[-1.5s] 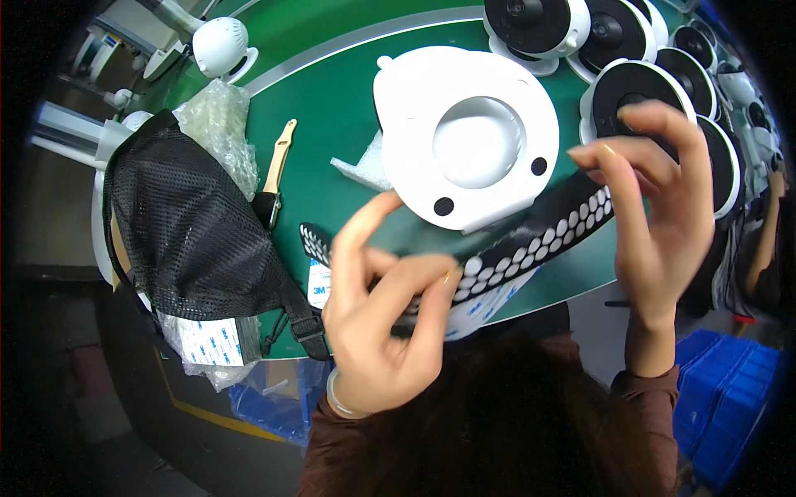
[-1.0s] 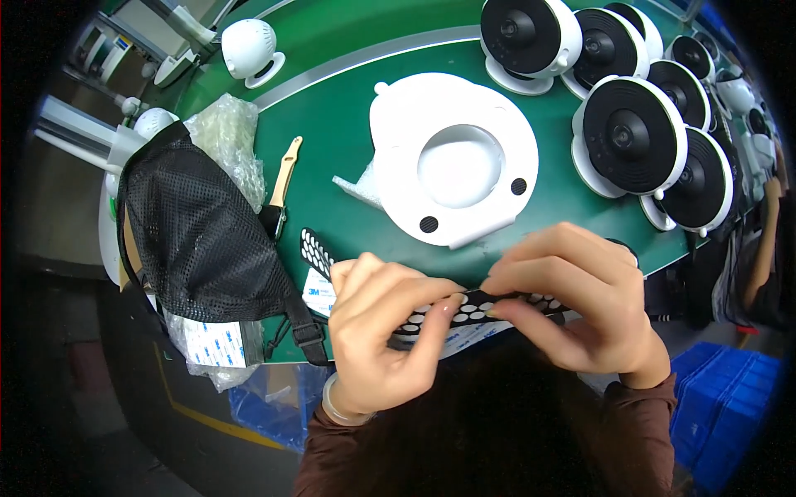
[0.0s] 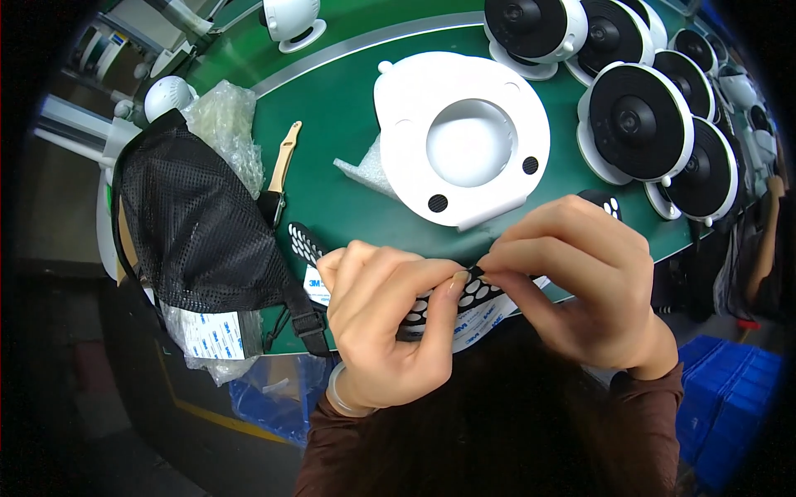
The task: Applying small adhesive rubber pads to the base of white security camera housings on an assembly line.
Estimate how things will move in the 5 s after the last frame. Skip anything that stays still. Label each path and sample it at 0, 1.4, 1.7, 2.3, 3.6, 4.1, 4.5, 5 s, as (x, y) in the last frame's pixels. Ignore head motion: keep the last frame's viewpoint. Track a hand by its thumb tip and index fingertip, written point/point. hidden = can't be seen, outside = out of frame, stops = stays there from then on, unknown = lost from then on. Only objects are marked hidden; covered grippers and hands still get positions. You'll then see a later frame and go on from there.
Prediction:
white security camera housing: (460, 137) (444, 134) (447, 134) (447, 134) (447, 134) (447, 134) (447, 134) (459, 129)
black strip of adhesive pads: (475, 290) (461, 257) (490, 271) (488, 292) (465, 298) (462, 295) (500, 243) (501, 243)
small black rubber pad: (475, 271) (437, 139) (417, 154) stops
small black rubber pad: hidden hidden hidden hidden (468, 281) (463, 275) (557, 119) (517, 100)
left hand: (444, 279)/(451, 275) (458, 257)/(459, 247) (434, 295)/(432, 279) (434, 306)/(441, 283) (430, 293)/(445, 275) (427, 286)/(439, 268) (431, 262)/(435, 244) (443, 251)/(443, 238)
right hand: (504, 273)/(505, 261) (446, 124)/(459, 116) (580, 130)/(559, 95) (527, 293)/(520, 266) (496, 282)/(497, 270) (496, 276)/(497, 266) (572, 122)/(571, 112) (533, 94)/(535, 89)

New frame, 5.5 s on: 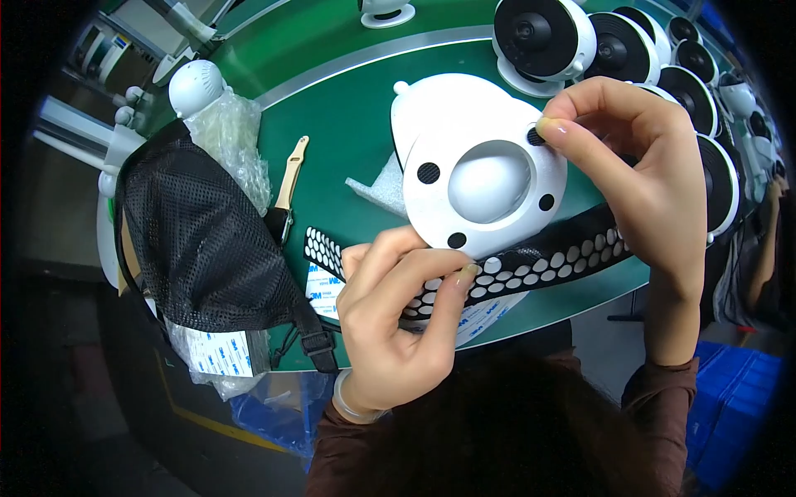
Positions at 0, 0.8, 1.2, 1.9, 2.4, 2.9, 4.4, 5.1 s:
white security camera housing: (476, 165) (478, 166) (486, 167) (501, 162) (508, 163) (486, 162) (187, 37) (326, 11)
black strip of adhesive pads: (512, 270) (517, 268) (511, 269) (513, 271) (527, 273) (525, 254) (477, 299) (473, 310)
small black rubber pad: (536, 137) (534, 138) (535, 135) (549, 170) (551, 158) (564, 150) hidden hidden
left hand: (456, 279)/(456, 263) (459, 281)/(455, 267) (465, 273)/(463, 264) (465, 272)/(458, 264) (481, 280)/(479, 266) (469, 269)/(465, 253) (422, 322)/(417, 315) (425, 334)/(418, 324)
right hand: (549, 124)/(549, 123) (560, 121)/(550, 105) (554, 140)/(555, 125) (569, 171)/(567, 158) (571, 163)/(576, 150) (583, 145)/(579, 141) (389, 64)/(386, 18) (375, 37)/(365, 41)

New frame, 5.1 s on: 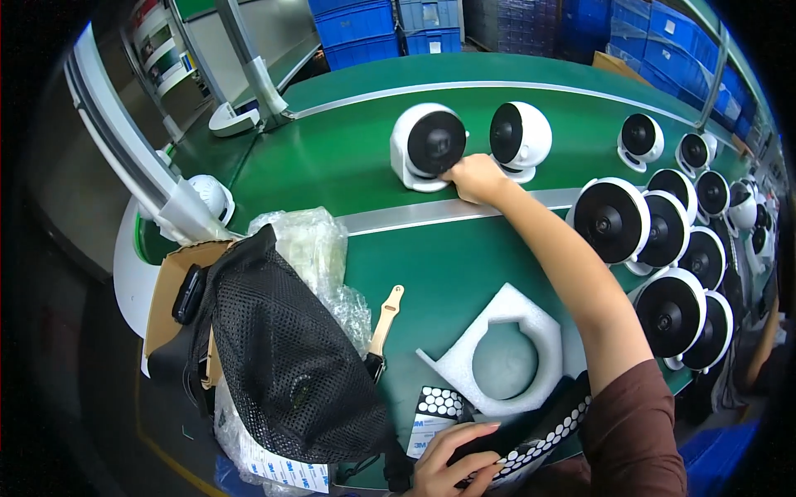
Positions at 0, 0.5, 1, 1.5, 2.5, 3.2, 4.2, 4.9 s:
white security camera housing: (428, 145) (464, 138) (464, 138) (464, 138) (464, 138) (464, 138) hidden hidden
white security camera housing: (520, 139) (557, 138) (612, 177) (595, 443) (534, 360) (538, 368) (538, 368) (549, 362)
black strip of adhesive pads: (535, 445) (539, 437) (538, 431) (558, 444) (541, 427) (565, 474) (547, 467) (543, 439)
left hand: (495, 461)/(492, 455) (485, 458)/(486, 452) (495, 446)/(496, 439) (520, 459)/(527, 450) (472, 431)/(484, 424) (547, 468)/(554, 464) (518, 457)/(525, 455) (520, 438)/(526, 430)
right hand: (457, 176)/(446, 176) (529, 131)/(549, 105) (588, 158)/(560, 90) (576, 411)/(549, 255) (502, 358)/(522, 257) (584, 467)/(589, 460) (569, 458)/(578, 453) (556, 414)/(557, 408)

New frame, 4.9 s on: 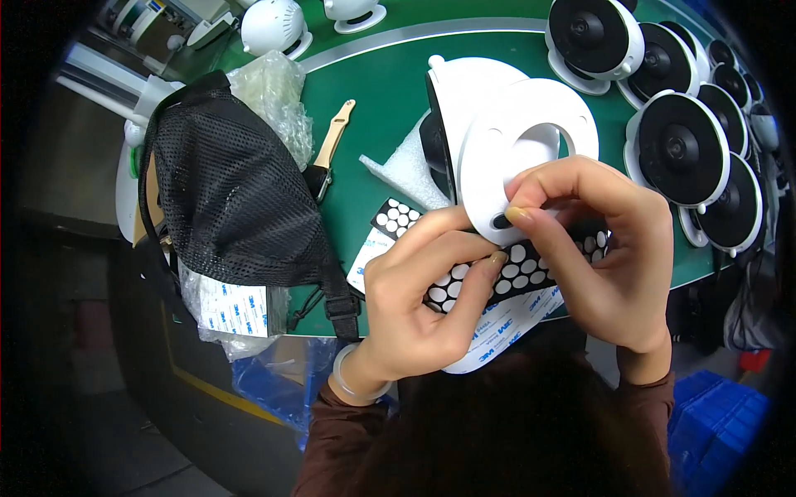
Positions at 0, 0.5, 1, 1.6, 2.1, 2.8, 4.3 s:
black strip of adhesive pads: (516, 270) (502, 274) (527, 325) (539, 320) (530, 321) (503, 313) (511, 319)
small black rubber pad: (502, 221) (483, 221) (463, 219) stops
small black rubber pad: hidden hidden hidden (547, 299) (540, 300) hidden (553, 196)
left hand: (483, 265)/(489, 250) (475, 268)/(480, 254) (479, 329)/(499, 308) (505, 310)/(518, 296) (498, 308)/(508, 293) (472, 297)/(477, 284) (457, 323)/(471, 299)
right hand: (524, 217)/(525, 206) (523, 215)/(527, 202) (570, 313)/(574, 291) (565, 299)/(575, 290) (558, 299)/(570, 287) (536, 290)/(554, 280) (585, 275)/(583, 237)

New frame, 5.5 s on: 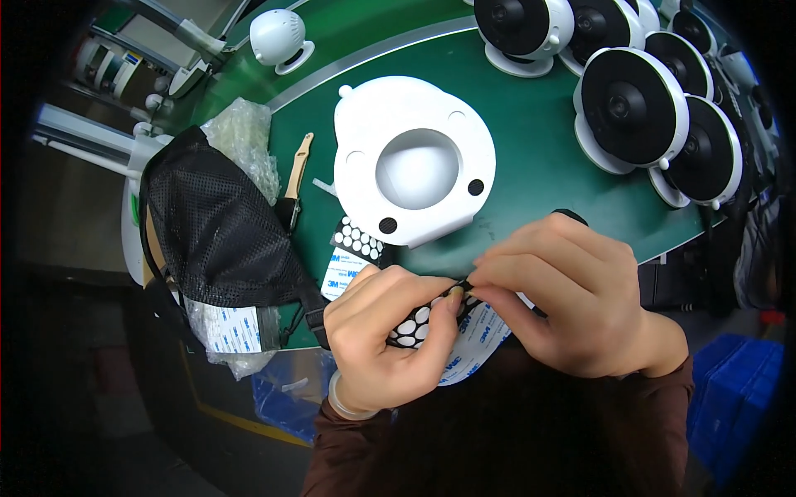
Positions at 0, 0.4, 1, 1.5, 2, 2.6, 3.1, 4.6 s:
black strip of adhesive pads: (463, 304) (443, 279) (467, 253) (465, 253) (464, 261) (463, 312) (461, 307) (442, 294)
small black rubber pad: (466, 286) (468, 225) (465, 125) (465, 133) (460, 127) stops
left hand: (443, 299)/(446, 288) (419, 283)/(419, 270) (415, 271)/(416, 251) (414, 271)/(414, 253) (406, 289)/(407, 267) (441, 313)/(446, 299) (435, 305)/(439, 293) (417, 294)/(416, 283)
right hand: (493, 289)/(493, 277) (500, 272)/(489, 264) (477, 116)/(483, 113) (477, 122)/(487, 120) (506, 116)/(508, 79) (507, 299)/(499, 290) (498, 288)/(490, 280) (477, 296)/(468, 279)

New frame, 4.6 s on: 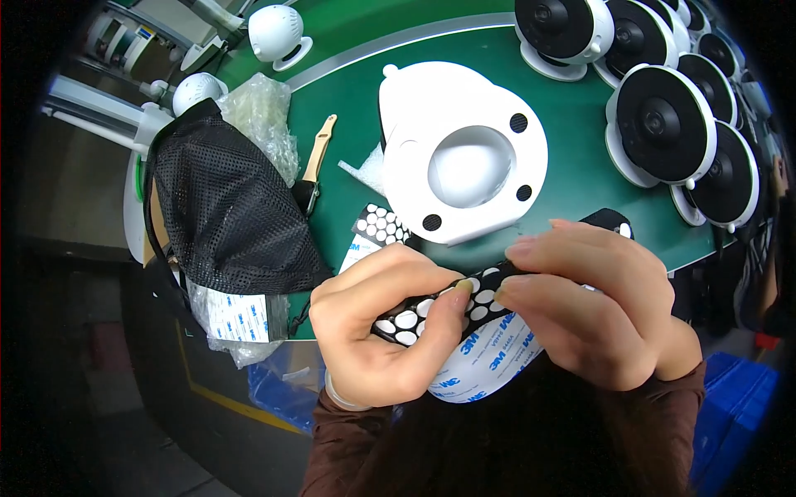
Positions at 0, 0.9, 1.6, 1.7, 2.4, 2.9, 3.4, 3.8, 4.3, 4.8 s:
black strip of adhesive pads: (483, 296) (488, 296) (495, 354) (497, 352) (513, 342) (520, 340) (513, 332) (529, 337) (528, 357) (527, 370)
small black rubber pad: hidden hidden hidden hidden hidden (524, 326) (516, 318) (536, 282) (526, 298) (521, 322)
left hand: (454, 293)/(456, 281) (463, 295)/(469, 270) (491, 354)/(495, 337) (495, 362)/(500, 341) (490, 348)/(504, 336) (485, 342)/(500, 323) (489, 326)/(500, 314) (498, 337)/(506, 319) (492, 312)/(513, 288) (484, 327)/(513, 312)
right hand: (516, 300)/(516, 283) (522, 287)/(512, 244) (527, 347)/(534, 327) (529, 352)/(533, 330) (538, 350)/(537, 319) (547, 337)/(545, 317) (549, 318)/(546, 305) (560, 286)/(554, 276) (568, 300)/(558, 278) (538, 316)/(544, 304)

